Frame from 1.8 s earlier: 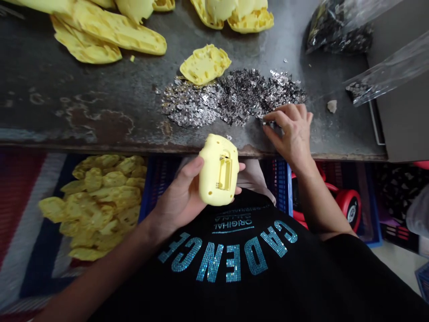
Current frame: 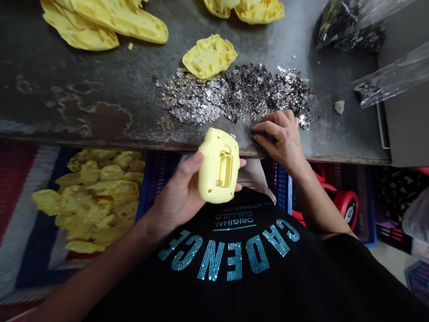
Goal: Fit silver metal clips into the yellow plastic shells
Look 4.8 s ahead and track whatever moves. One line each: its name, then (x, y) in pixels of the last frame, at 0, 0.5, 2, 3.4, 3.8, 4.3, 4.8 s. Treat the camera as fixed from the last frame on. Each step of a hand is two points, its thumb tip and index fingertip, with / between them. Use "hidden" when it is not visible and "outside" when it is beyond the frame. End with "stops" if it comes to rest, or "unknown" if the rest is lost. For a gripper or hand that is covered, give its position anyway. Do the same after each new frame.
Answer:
yellow plastic shell: (219, 166) (223, 175) (232, 178) hidden hidden hidden hidden
yellow plastic shell: (210, 56) (210, 56) (210, 56) (205, 68) (205, 64) (218, 205) (217, 203)
silver metal clip: (253, 133) (234, 157) hidden hidden hidden hidden hidden
silver metal clip: hidden hidden hidden hidden hidden (268, 128) (268, 137)
left hand: (210, 147)/(231, 145) (214, 154)/(235, 151) (228, 183)/(230, 150) unknown
right hand: (255, 133)/(251, 130) (239, 163)/(237, 160) (239, 177)/(232, 143) (223, 84)/(190, 60) (209, 129)/(175, 19) (274, 130)/(272, 130) (271, 140)/(269, 141)

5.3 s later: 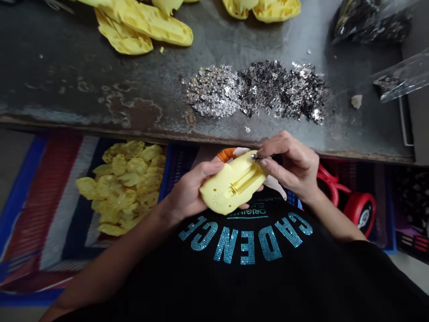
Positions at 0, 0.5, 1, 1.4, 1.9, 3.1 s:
yellow plastic shell: (233, 182) (239, 175) (241, 179) (242, 180) (241, 180) (249, 178)
silver metal clip: (257, 157) (264, 153) (260, 152) (261, 153) (262, 154) (269, 155)
left hand: (226, 163)/(245, 156) (233, 149)/(257, 152) (234, 147)/(263, 155) (237, 147)/(265, 155) (240, 153)/(264, 154) (240, 150)/(266, 152)
right hand: (257, 163)/(256, 160) (267, 162)/(267, 156) (269, 160)/(259, 153) (269, 163)/(260, 156) (270, 165)/(262, 157) (274, 156)/(278, 161)

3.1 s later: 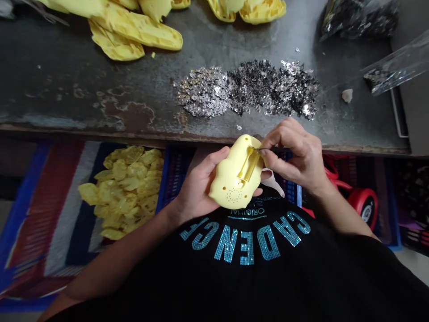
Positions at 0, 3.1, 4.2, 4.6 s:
yellow plastic shell: (237, 173) hidden (206, 138) (224, 150)
silver metal clip: (257, 150) hidden (218, 157) (225, 169)
silver metal clip: hidden (240, 128) (240, 144) (232, 138)
right hand: (262, 150)/(266, 156) (242, 130)/(238, 131) (243, 143)/(242, 144) (234, 138)/(238, 141)

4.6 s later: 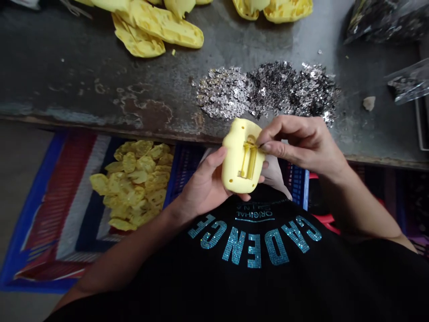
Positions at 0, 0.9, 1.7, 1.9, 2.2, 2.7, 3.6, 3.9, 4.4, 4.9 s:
yellow plastic shell: (243, 156) (255, 167) (252, 167) (256, 166) (257, 165) (256, 160) (244, 150) (250, 161) (255, 169) (253, 164)
silver metal clip: (243, 174) (255, 180) (251, 179) (258, 187) hidden hidden (241, 169) (248, 180) (254, 182) (252, 177)
silver metal clip: (256, 146) (261, 154) (259, 154) hidden hidden hidden hidden hidden hidden hidden
silver metal clip: hidden hidden hidden hidden hidden hidden (269, 133) (266, 151) (268, 160) (265, 156)
left hand: (230, 146)/(255, 144) (247, 150)/(266, 149) (239, 151)/(265, 146) (245, 157)/(261, 146) (257, 169)/(253, 143) (252, 164)/(255, 166) (229, 138)/(253, 143) (239, 146)/(262, 152) (245, 149)/(269, 154) (242, 145)/(267, 147)
right hand: (260, 147)/(261, 148) (254, 163)/(263, 158) (270, 166)/(258, 159) (266, 161)/(260, 137) (259, 162)/(253, 134) (262, 160)/(261, 133) (270, 136)/(271, 138) (270, 155)/(269, 157) (272, 167)/(272, 167) (282, 156)/(272, 155)

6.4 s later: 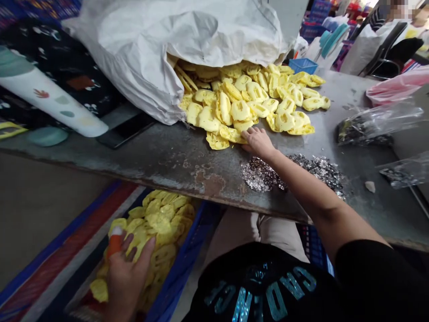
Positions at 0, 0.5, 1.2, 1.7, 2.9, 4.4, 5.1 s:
yellow plastic shell: (233, 135) (263, 256) (272, 227) (276, 225) (292, 246) (296, 247) (305, 243)
silver metal clip: hidden hidden hidden (300, 205) (303, 222) (305, 224) hidden
right hand: (245, 144)/(243, 137) (280, 250)/(273, 248) (305, 188)/(302, 188) (303, 206)/(300, 204) (308, 228)/(302, 226) (312, 230)/(307, 217) (308, 230)/(307, 217)

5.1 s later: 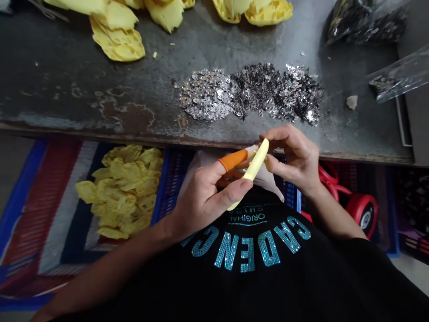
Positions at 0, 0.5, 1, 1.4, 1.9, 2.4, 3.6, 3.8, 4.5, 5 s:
yellow plastic shell: (250, 172) (237, 176) (220, 163) (205, 152) (229, 163) (233, 172) (243, 153) (220, 161) (175, 146) (192, 151)
silver metal clip: hidden hidden hidden (213, 171) (228, 178) (232, 185) hidden hidden (175, 163) (193, 169)
silver metal clip: hidden hidden hidden (265, 124) (249, 152) (243, 161) hidden hidden (181, 135) (198, 140)
right hand: (259, 158)/(259, 144) (232, 161)/(235, 154) (265, 115)/(265, 117) (265, 123)/(264, 125) (252, 155)/(250, 153) (249, 170)/(241, 166) (245, 158)/(250, 128) (226, 162)/(227, 135) (244, 128)/(243, 129) (242, 134)/(246, 134)

